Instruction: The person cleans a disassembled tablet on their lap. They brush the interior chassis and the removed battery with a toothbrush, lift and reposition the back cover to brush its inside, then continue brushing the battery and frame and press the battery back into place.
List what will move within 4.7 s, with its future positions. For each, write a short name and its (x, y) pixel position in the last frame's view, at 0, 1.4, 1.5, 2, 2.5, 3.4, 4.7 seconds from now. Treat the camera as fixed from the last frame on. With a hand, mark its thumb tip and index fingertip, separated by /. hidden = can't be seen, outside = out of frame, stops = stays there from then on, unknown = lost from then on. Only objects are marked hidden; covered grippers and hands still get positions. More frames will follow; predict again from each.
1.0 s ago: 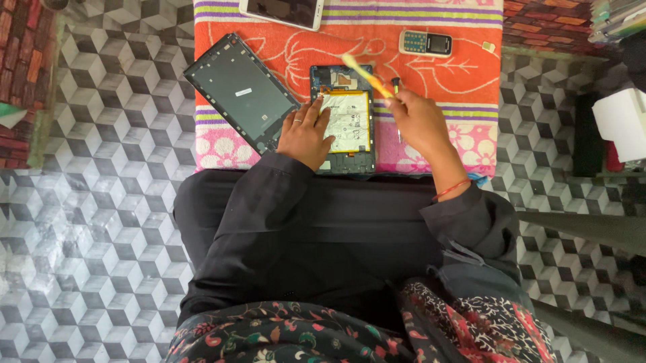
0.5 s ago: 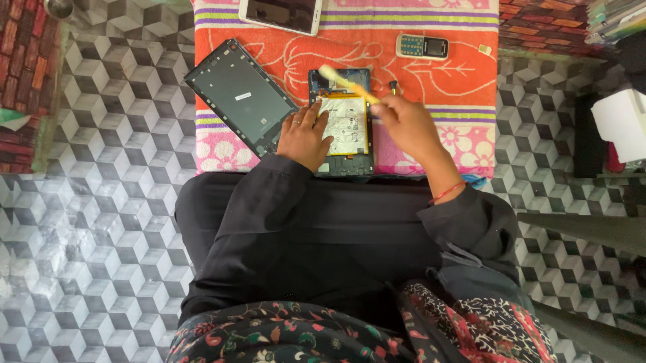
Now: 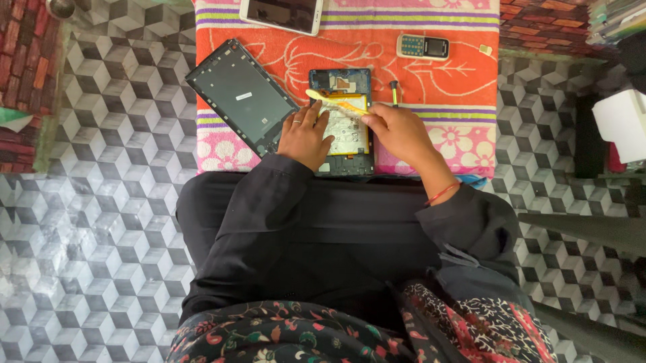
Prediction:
yellow toothbrush: (344, 106) (361, 93) (359, 93) (359, 93) (356, 86) (364, 96) (374, 83)
right hand: (369, 112)/(375, 113) (373, 114)/(382, 114) (369, 118)/(379, 114) (369, 119)/(380, 113) (369, 115)/(378, 114) (387, 108)/(391, 110) (386, 102)/(388, 103)

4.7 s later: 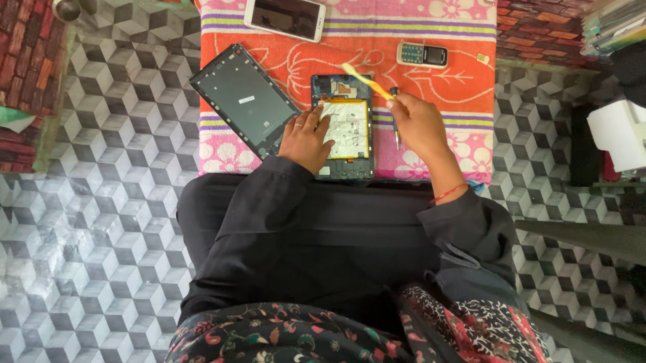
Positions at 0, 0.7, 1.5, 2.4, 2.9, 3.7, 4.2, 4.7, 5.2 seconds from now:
yellow toothbrush: (376, 87) (383, 92) (371, 152) (382, 174) (416, 102) (420, 107) stops
black and yellow screwdriver: (396, 120) (396, 120) (396, 120) (396, 120) (396, 120) (392, 136) (396, 140) (396, 123) (398, 129)
left hand: (331, 143)/(327, 117) (330, 143)/(326, 117) (314, 133)/(323, 112) (330, 126)/(325, 117) (332, 130)/(327, 117) (333, 135)/(329, 120) stops
right hand: (387, 105)/(390, 107) (402, 108)/(404, 112) (389, 148)/(387, 151) (404, 166)/(399, 167) (429, 122)/(435, 121) (386, 140)/(387, 95) (383, 144)/(380, 103) (381, 127)/(396, 90) (373, 133)/(388, 98)

